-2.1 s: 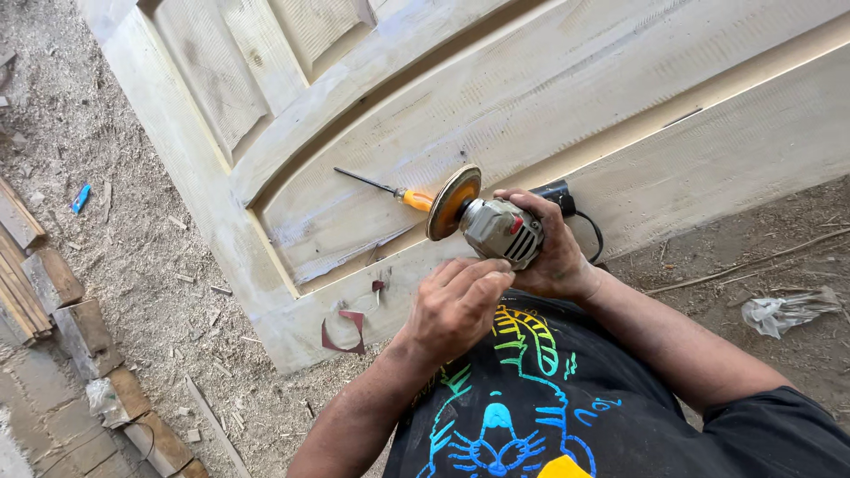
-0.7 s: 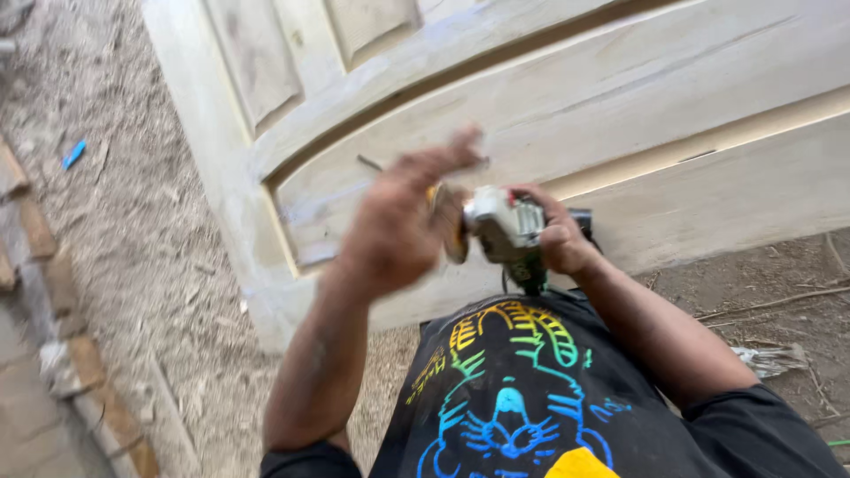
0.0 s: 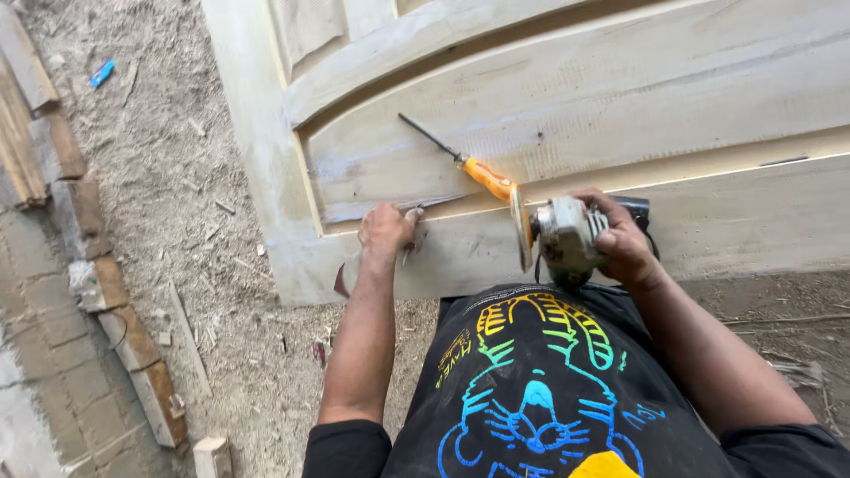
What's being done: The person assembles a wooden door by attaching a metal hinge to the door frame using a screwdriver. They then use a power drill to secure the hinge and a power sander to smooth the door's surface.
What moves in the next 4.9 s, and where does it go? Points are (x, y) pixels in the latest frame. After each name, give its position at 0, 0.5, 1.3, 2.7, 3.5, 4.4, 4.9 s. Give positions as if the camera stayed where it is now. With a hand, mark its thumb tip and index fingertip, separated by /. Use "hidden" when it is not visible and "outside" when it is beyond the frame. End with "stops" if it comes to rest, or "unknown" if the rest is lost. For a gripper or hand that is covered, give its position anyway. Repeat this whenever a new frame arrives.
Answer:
angle grinder with red sanding disc: (560, 236) (567, 267) (542, 301) (534, 309) (555, 306) (598, 299) (568, 330)
left hand: (417, 208)/(398, 215) (430, 203)/(424, 204) (532, 268)/(528, 260) (518, 282)/(523, 282) (372, 215)/(376, 210) (414, 240)/(410, 228) (358, 243)/(357, 234)
right hand: (604, 234)/(567, 197) (612, 290)/(558, 237) (540, 349)/(545, 266) (582, 324)/(527, 285) (561, 278)/(558, 281) (630, 271)/(619, 281) (592, 308)/(587, 315)

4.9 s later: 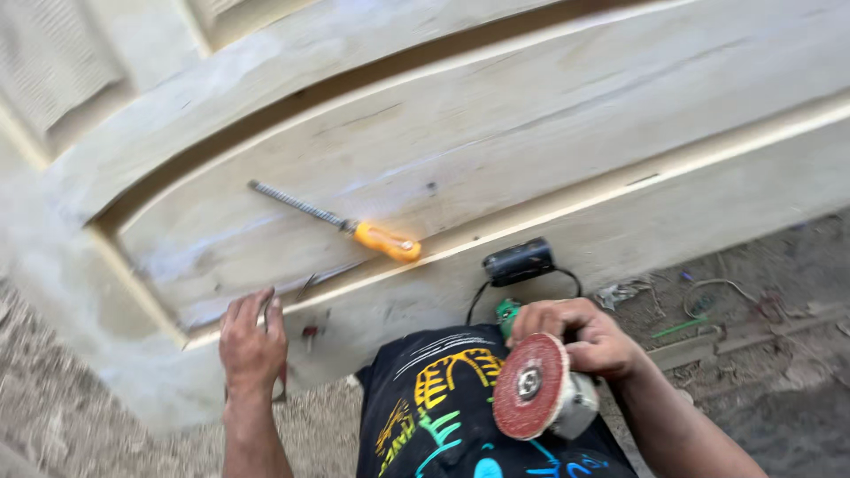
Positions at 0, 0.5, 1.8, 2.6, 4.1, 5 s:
angle grinder with red sanding disc: (545, 388) (535, 393) (575, 342) (602, 367) (474, 321) (471, 354)
small metal pin: (266, 317) (302, 307) (265, 268) hidden (330, 351) hidden
left hand: (275, 303)/(270, 291) (316, 288)/(311, 272) (267, 257)/(250, 234) (153, 184)/(101, 152) (360, 342)/(362, 328) (417, 391)/(433, 381)
right hand: (566, 363)/(557, 362) (554, 372)/(516, 362) (592, 277)/(544, 281) (605, 379)/(574, 371) (497, 302)/(459, 293) (504, 322)/(470, 297)

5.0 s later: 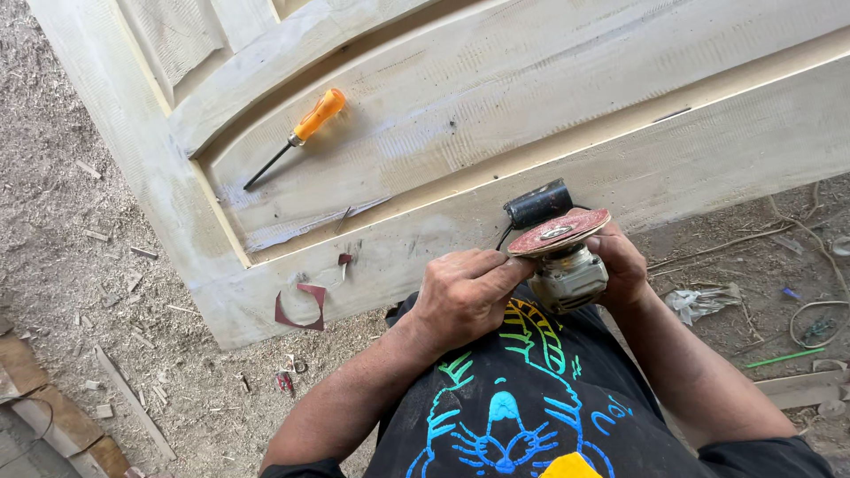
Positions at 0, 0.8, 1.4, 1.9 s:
angle grinder with red sanding disc: (564, 260) (562, 259) (573, 193) (541, 204)
left hand: (514, 281)/(532, 260) (519, 279)/(538, 264) (532, 211)/(529, 208) (342, 157)/(345, 146)
right hand: (596, 240)/(558, 226) (591, 236)/(551, 227) (594, 152)/(553, 164) (568, 167)/(517, 186)

